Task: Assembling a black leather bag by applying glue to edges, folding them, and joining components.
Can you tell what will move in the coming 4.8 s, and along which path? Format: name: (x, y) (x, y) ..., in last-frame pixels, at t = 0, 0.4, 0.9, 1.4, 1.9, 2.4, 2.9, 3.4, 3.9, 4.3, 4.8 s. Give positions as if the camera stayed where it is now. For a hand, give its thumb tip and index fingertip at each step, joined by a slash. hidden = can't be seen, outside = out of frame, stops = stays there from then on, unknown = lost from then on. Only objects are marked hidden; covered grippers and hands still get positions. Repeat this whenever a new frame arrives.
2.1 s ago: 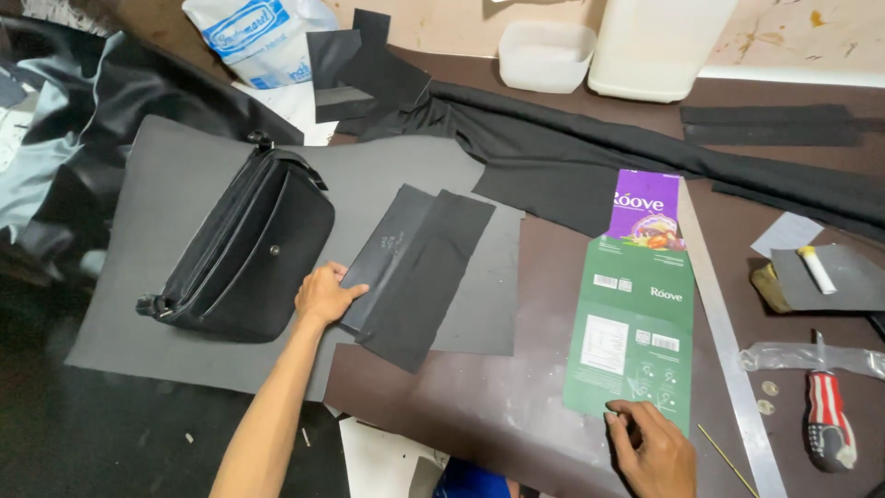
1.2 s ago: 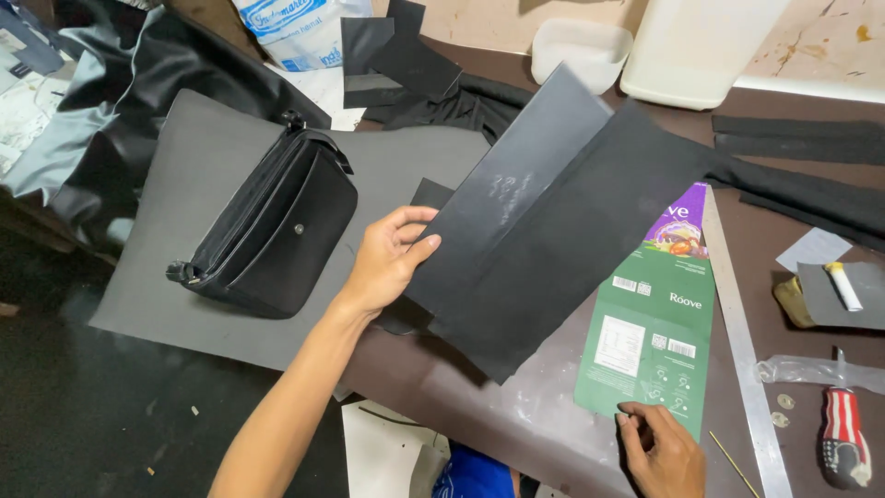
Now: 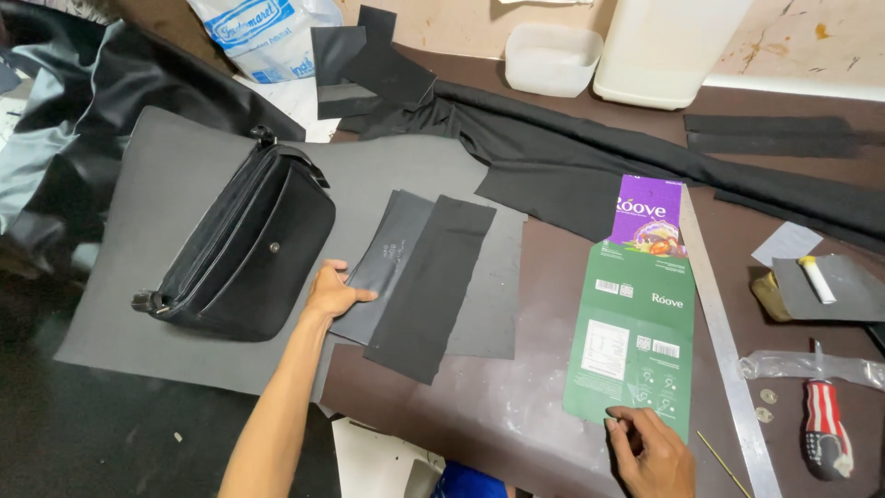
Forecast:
black leather bag: (242, 243) (242, 243) (242, 243) (242, 243) (242, 243) (242, 243) (242, 243) (242, 243) (251, 240) (227, 225) (416, 333)
leather panel with black fabric lining: (415, 284) (439, 291) (470, 316) (460, 295) (470, 293) (492, 272) (476, 258) (425, 292) stops
rounded black leather piece: (384, 242) (410, 219) (409, 239) (390, 253) stops
left hand: (375, 295)/(343, 267) (388, 267)/(386, 249) (391, 286)/(379, 259) (404, 286)/(387, 247) (411, 294)/(384, 251) (442, 260)/(427, 224) (486, 312)/(467, 271) (292, 254)/(264, 227) (244, 262)/(188, 247) (199, 248)/(159, 232) (379, 354)/(364, 327)
right hand: (614, 421)/(609, 416) (629, 426)/(625, 423) (629, 426)/(623, 424) (627, 426)/(620, 422) (627, 424)/(622, 421) (628, 423)/(622, 420) (626, 420)/(620, 419) (633, 418)/(628, 420) (625, 418)/(619, 419) (624, 423)/(619, 419) (556, 436)/(567, 393)

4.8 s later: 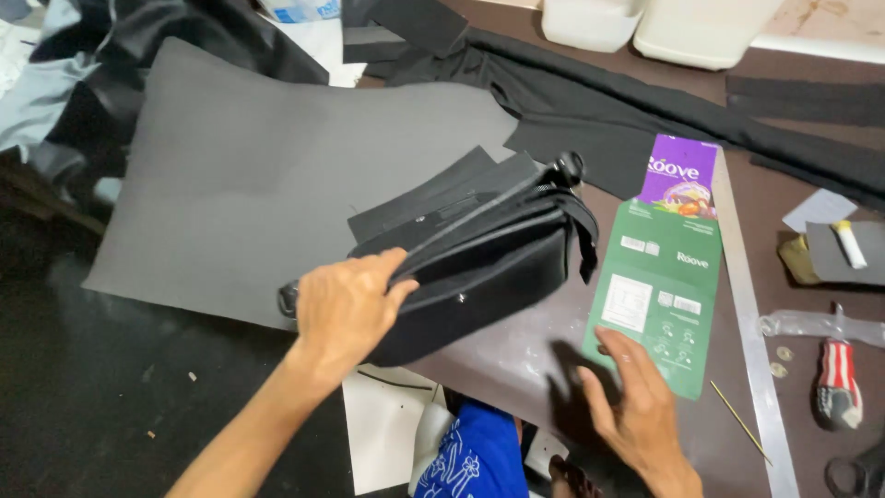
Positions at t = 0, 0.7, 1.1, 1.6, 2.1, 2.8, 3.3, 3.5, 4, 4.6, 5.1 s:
black leather bag: (449, 270) (484, 307) (485, 309) (488, 309) (489, 309) (489, 306) (492, 303) (493, 301) (489, 302) (496, 306) (499, 306)
left hand: (414, 287)/(401, 259) (454, 314)/(443, 279) (455, 320)/(440, 274) (462, 310)/(440, 279) (458, 302)/(441, 279) (452, 306)/(442, 286) (453, 305)/(443, 285) (452, 303)/(443, 285) (453, 303)/(443, 281) (456, 305)/(446, 258) (486, 358)/(472, 298)
right hand: (582, 372)/(597, 332) (541, 373)/(526, 354) (537, 373)/(531, 334) (538, 357)/(567, 289) (545, 358)/(566, 301) (552, 358)/(574, 337) (562, 358)/(578, 348) (561, 357)/(578, 345) (548, 361)/(573, 314) (542, 368)/(577, 311) (539, 368)/(576, 308)

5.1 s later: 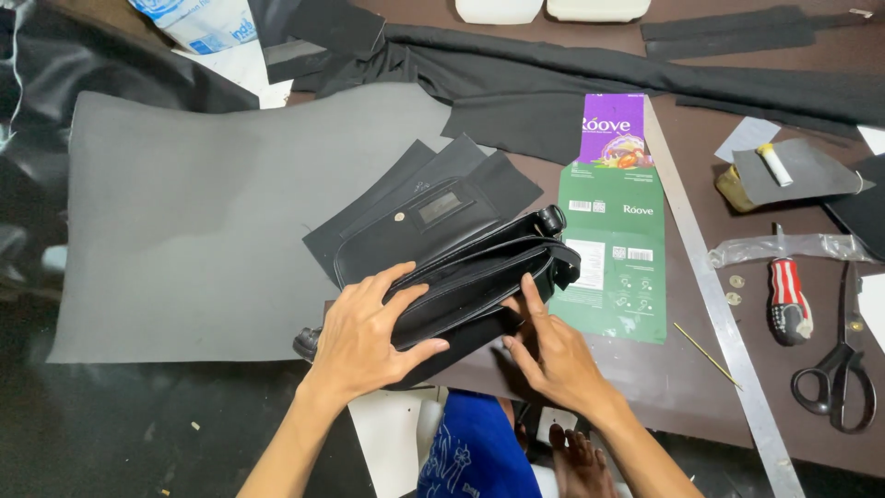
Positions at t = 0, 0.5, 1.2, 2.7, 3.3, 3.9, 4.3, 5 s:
black leather bag: (442, 290) (441, 287) (435, 289) (441, 287) (453, 292) (404, 267) (178, 166) (223, 206)
left hand: (446, 343)/(423, 288) (439, 340)/(406, 319) (438, 340)/(405, 326) (432, 340)/(404, 323) (431, 332)/(408, 308) (358, 280)/(345, 264) (126, 186)/(98, 198) (211, 217)/(175, 201)
right hand: (507, 342)/(528, 277) (571, 288)/(570, 257) (588, 297)/(577, 283) (605, 316)/(623, 298) (581, 320)/(588, 293) (582, 324)/(575, 313) (582, 321)/(574, 315) (577, 317)/(570, 311)

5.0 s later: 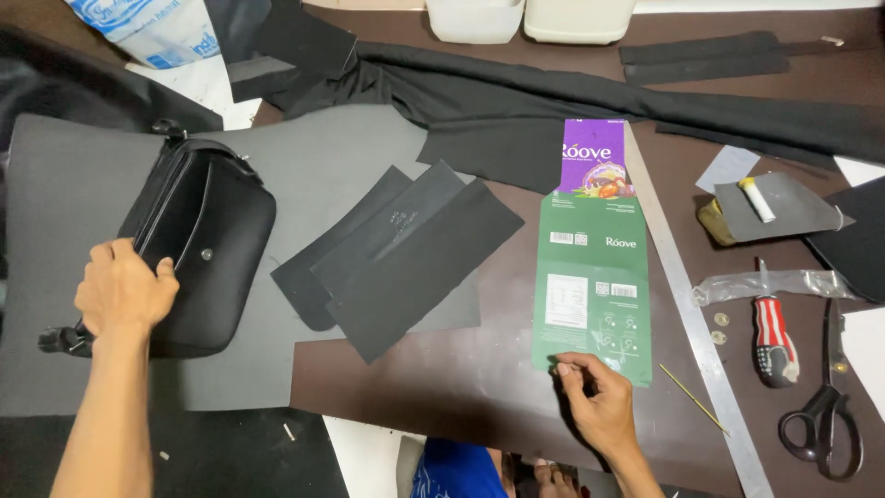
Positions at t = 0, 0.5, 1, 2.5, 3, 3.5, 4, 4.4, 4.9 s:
black leather bag: (180, 249) (216, 253) stops
leather panel with black fabric lining: (415, 257) (415, 257) (424, 245) (480, 344) (482, 348) (482, 341) stops
small rectangular leather patch: (726, 167) (726, 167) (726, 167) (726, 167) (726, 167) (727, 160) (671, 153) (607, 358) (583, 416)
left hand: (166, 261)/(125, 245) (328, 294)/(315, 271) (414, 282)/(386, 252) (430, 280)/(436, 272) (495, 358)/(496, 324) (505, 385)/(497, 340) (508, 390)/(501, 341) (504, 383)/(502, 357) (587, 424)/(577, 402)
right hand: (564, 369)/(557, 361) (561, 370)/(555, 362) (561, 369)/(555, 365) (608, 354)/(600, 345) (625, 350)/(628, 332) (660, 191)/(712, 165) (656, 188)/(664, 172) (640, 366)/(638, 362) (650, 436)/(631, 422)

